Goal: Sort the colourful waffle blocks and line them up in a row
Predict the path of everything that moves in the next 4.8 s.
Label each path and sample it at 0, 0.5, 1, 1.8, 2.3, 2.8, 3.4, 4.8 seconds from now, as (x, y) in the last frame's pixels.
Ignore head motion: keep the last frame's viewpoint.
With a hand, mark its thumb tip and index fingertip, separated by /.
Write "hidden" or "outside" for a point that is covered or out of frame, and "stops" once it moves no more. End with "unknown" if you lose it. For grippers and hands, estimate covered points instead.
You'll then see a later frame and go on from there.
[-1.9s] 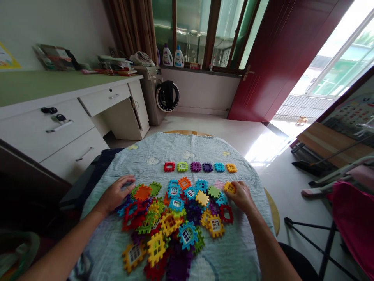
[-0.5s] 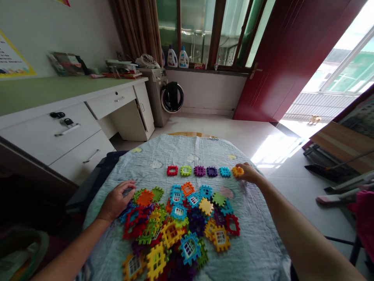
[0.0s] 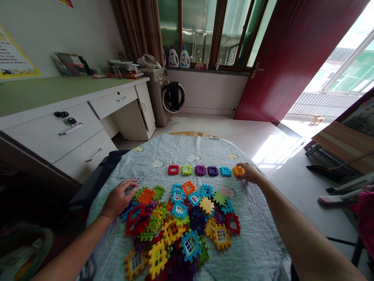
solid yellow waffle block: (207, 205) (207, 205) (207, 205) (207, 205) (207, 204) (211, 206) (235, 193) (236, 195)
right hand: (239, 178)/(235, 167) (248, 182)/(247, 174) (245, 190)/(242, 188) (243, 192)/(241, 188) (205, 212)/(207, 207) (211, 213)/(211, 202) (233, 197)/(235, 192) (224, 247)/(221, 234)

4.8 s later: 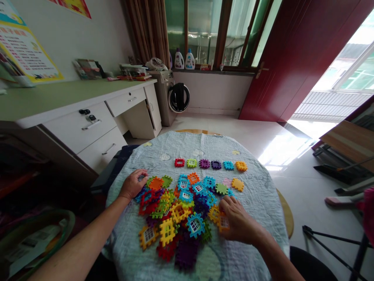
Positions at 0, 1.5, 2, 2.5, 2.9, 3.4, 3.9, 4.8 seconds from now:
yellow window waffle block: (224, 222) (222, 215) (222, 213) (233, 193) (240, 181) (244, 183) (237, 184) (237, 184)

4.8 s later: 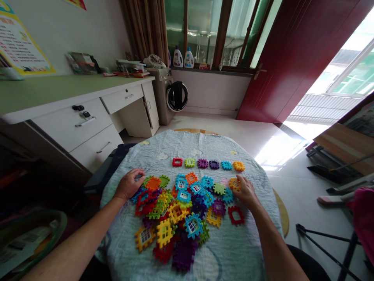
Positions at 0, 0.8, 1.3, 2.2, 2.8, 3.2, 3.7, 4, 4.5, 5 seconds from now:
yellow window waffle block: (234, 184) (238, 176) (238, 164) stops
blue window waffle block: (193, 225) (193, 225) (193, 225) (193, 225) (193, 225) (193, 225) (193, 225) (193, 226) (200, 191) hidden
left hand: (144, 177)/(143, 177) (143, 177)/(143, 177) (143, 177)/(143, 177) (143, 177)/(143, 177) (143, 177)/(142, 177) (141, 176)/(143, 177) (143, 173)/(143, 175) (146, 177)/(147, 174) (152, 218)/(164, 203) (157, 211)/(166, 204)
right hand: (233, 188)/(236, 176) (237, 183)/(238, 173) (239, 171)/(237, 161) (240, 170)/(238, 156) (227, 200)/(220, 187) (222, 194)/(218, 185) (215, 201)/(210, 190) (193, 237)/(185, 212) (202, 219)/(195, 203) (189, 229)/(184, 209)

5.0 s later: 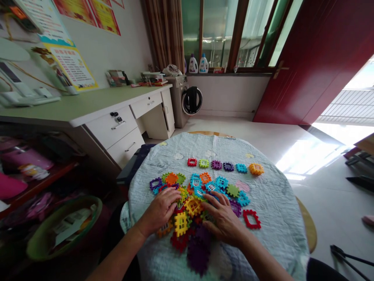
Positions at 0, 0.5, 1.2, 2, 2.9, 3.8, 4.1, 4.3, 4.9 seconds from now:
green window waffle block: (208, 216) (208, 216) (208, 216) (208, 216) (208, 216) (217, 192) (216, 187) (216, 187) (226, 190)
solid lime waffle block: hidden (213, 193) (215, 192) (215, 192) (215, 192) hidden hidden hidden (224, 193)
left hand: (174, 204)/(182, 199) (194, 253)/(200, 224) (192, 229)/(200, 222) (170, 207)/(173, 196) (167, 193)/(167, 187) stops
right hand: (203, 225)/(198, 206) (217, 204)/(215, 194) (239, 191)/(235, 187) (236, 194)/(234, 183) (218, 208)/(213, 197) (218, 202)/(217, 190) (217, 192)/(218, 182) (216, 193)/(217, 182) (229, 194)/(230, 183)

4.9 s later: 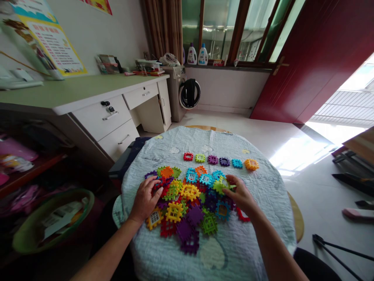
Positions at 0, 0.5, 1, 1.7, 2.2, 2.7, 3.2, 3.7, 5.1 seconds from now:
green window waffle block: (222, 185) (220, 187) (219, 186) (219, 183) (200, 156) stops
left hand: (161, 188)/(160, 183) (161, 187)/(160, 183) (160, 186)/(159, 181) (160, 173)/(160, 171) stops
right hand: (224, 189)/(226, 178) (221, 194)/(221, 182) (218, 192)/(219, 181) (217, 188)/(217, 175) (201, 161)/(199, 153) (199, 161)/(198, 154) (200, 163)/(198, 152) (200, 163)/(198, 152) (238, 188)/(236, 177)

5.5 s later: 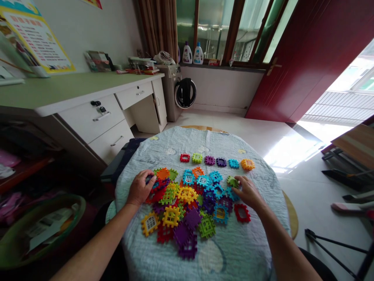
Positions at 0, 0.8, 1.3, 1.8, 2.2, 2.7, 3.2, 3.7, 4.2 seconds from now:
solid blue waffle block: (216, 177) (216, 177) (223, 172) (233, 192) (233, 193) (232, 193) (232, 193) (239, 165) (232, 162)
right hand: (234, 187)/(233, 179) (228, 184)/(219, 176) (227, 178)/(225, 178) (236, 186)/(234, 186) (235, 188)/(230, 184) (240, 201)/(227, 186) (239, 202)/(227, 189) (241, 173)/(236, 162) (237, 167)/(230, 159)

